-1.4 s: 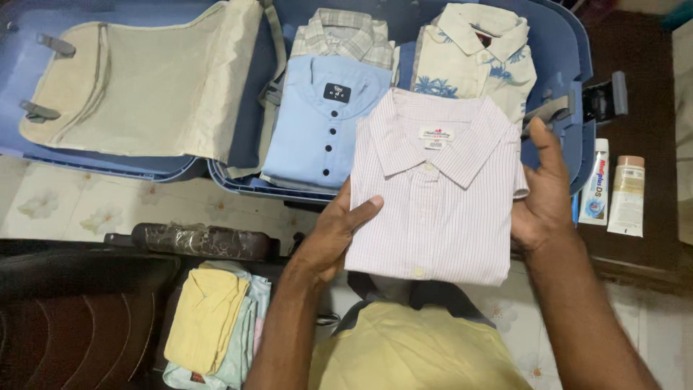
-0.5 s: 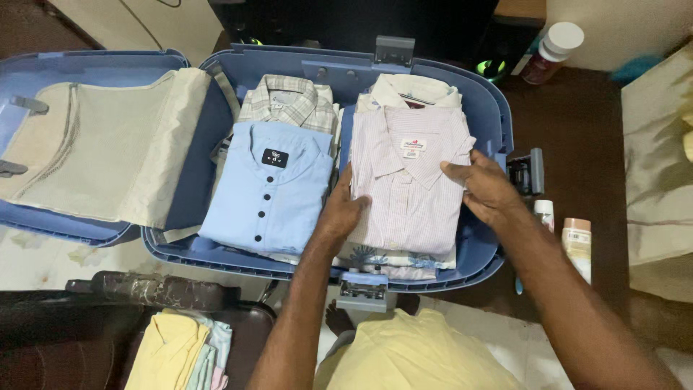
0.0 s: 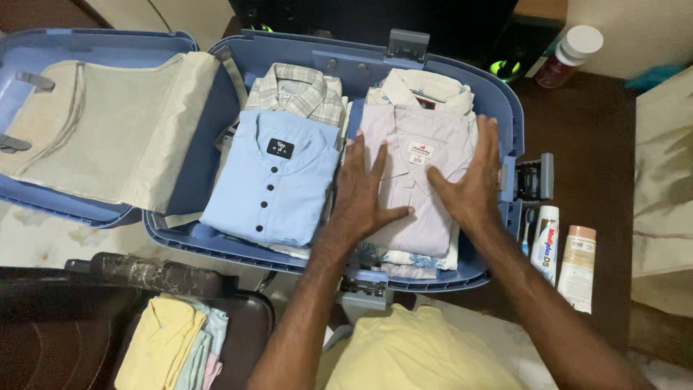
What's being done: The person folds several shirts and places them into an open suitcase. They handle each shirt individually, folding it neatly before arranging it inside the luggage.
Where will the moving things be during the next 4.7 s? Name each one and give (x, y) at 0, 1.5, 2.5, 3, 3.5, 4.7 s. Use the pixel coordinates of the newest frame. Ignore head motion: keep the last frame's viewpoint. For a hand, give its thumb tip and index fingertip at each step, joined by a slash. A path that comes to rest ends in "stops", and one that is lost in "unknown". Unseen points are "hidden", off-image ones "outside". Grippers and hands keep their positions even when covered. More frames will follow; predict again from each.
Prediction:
pale pink striped shirt: (415, 182) (407, 180) (398, 165) stops
left hand: (407, 215)/(378, 144) (400, 242)/(395, 161) (265, 234)/(302, 209) (153, 316)/(208, 268) outside outside
right hand: (429, 175)/(485, 121) (404, 220)/(415, 145) (398, 210)/(407, 173) (338, 241)/(331, 217) (212, 312)/(211, 292) outside

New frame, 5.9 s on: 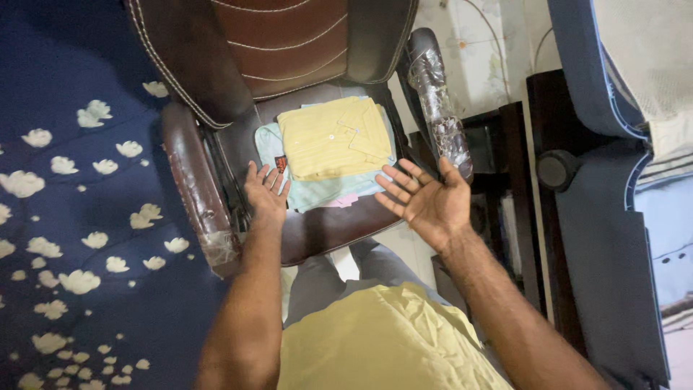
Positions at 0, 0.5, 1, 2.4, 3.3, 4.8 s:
yellow striped shirt: (334, 138) (334, 138) (330, 136) (354, 122) (371, 160) (500, 251)
left hand: (250, 164)/(268, 164) (265, 148)/(278, 150) (286, 143)/(289, 144) (342, 125)/(344, 125) (351, 188)/(368, 195) outside/(600, 368)
right hand: (446, 155)/(400, 159) (405, 155)/(370, 156) (413, 163)/(377, 162) (412, 175)/(380, 178) (403, 198)/(389, 186) (595, 382)/(559, 346)

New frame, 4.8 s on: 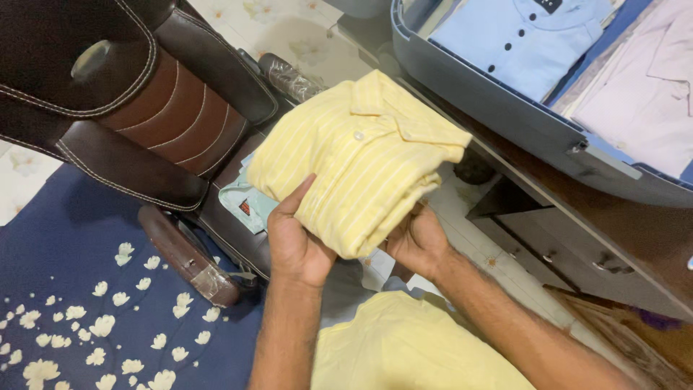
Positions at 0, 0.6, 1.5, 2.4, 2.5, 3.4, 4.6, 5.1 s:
yellow striped shirt: (355, 160) (388, 176) (404, 164) (495, 74) (505, 51) (523, 26) stops
left hand: (309, 180)/(329, 162) (304, 192)/(322, 172) (293, 145)/(306, 126) (426, 19)/(422, 12) (442, 2)/outside (472, 26)/(439, 22) (523, 78)/(478, 17) (521, 63)/(477, 14)
right hand: (407, 183)/(372, 180) (484, 132)/(435, 109) (506, 141)/(470, 113) (634, 40)/(592, 11) (653, 10)/outside outside (503, 15)/outside (510, 10)/outside

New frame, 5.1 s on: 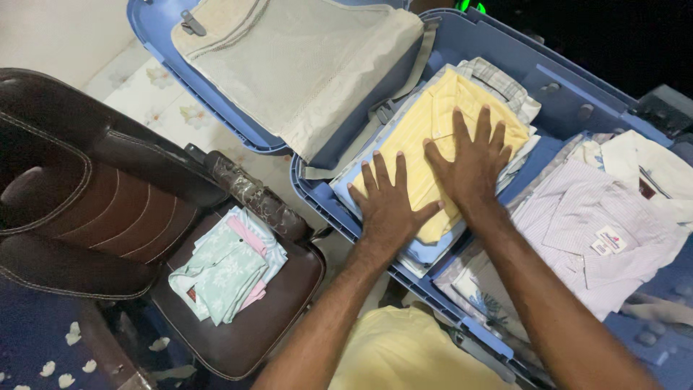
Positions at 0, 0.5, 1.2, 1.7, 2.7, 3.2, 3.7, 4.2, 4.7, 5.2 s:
yellow striped shirt: (444, 149) (405, 208) stops
left hand: (440, 207)/(396, 156) (395, 195)/(379, 171) (194, 265)/(221, 241) (85, 379)/(135, 334) outside outside outside/(171, 379) outside/(134, 372) outside/(143, 356) (122, 382)/(158, 353)
right hand: (427, 150)/(459, 114) (427, 159)/(456, 122) (376, 212)/(378, 186) (244, 290)/(251, 276) (129, 302)/(140, 308) (135, 329)/(146, 334) (179, 319)/(189, 321) (227, 291)/(231, 285) (248, 272)/(252, 261) (245, 283)/(248, 278)

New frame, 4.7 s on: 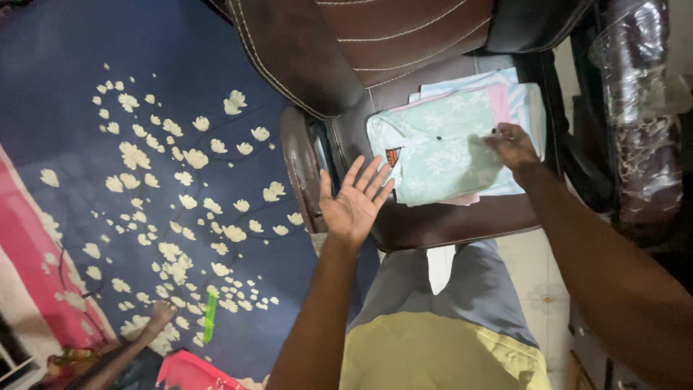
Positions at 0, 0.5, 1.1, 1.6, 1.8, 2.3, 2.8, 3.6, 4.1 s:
mint green floral shirt: (435, 146) (435, 146) (428, 165) (426, 168) (421, 168) (479, 204) (631, 282) outside outside
left hand: (321, 171)/(363, 156) (338, 172)/(377, 164) (349, 180)/(387, 176) (356, 181)/(392, 179) (362, 182)/(398, 180) (369, 180)/(409, 175) (470, 218)/(471, 202) (680, 380)/(656, 360) outside
right hand: (484, 138)/(493, 127) (481, 150)/(482, 145) (451, 165)/(465, 141) (443, 171)/(456, 166) (431, 177)/(444, 166) (467, 204)/(462, 196) (573, 227)/(565, 215) outside outside

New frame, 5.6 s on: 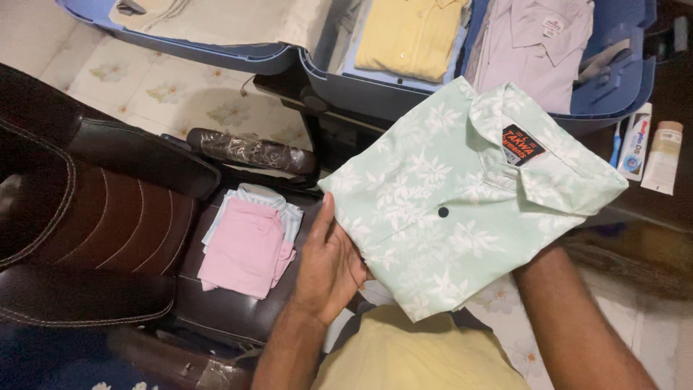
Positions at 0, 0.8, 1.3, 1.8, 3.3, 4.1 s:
mint green floral shirt: (460, 200) (636, 184) (648, 149) (628, 66) (596, 29) (581, 49)
left hand: (326, 198)/(379, 194) (538, 187)/(571, 190) (574, 127)/(583, 133) (567, 32)/(561, 52) (578, 55)/(516, 57) (577, 105)/(523, 56)
right hand: (519, 155)/(484, 153) (658, 145)/(608, 141) outside/(639, 108) outside/(650, 27) outside (547, 59)/(609, 2)

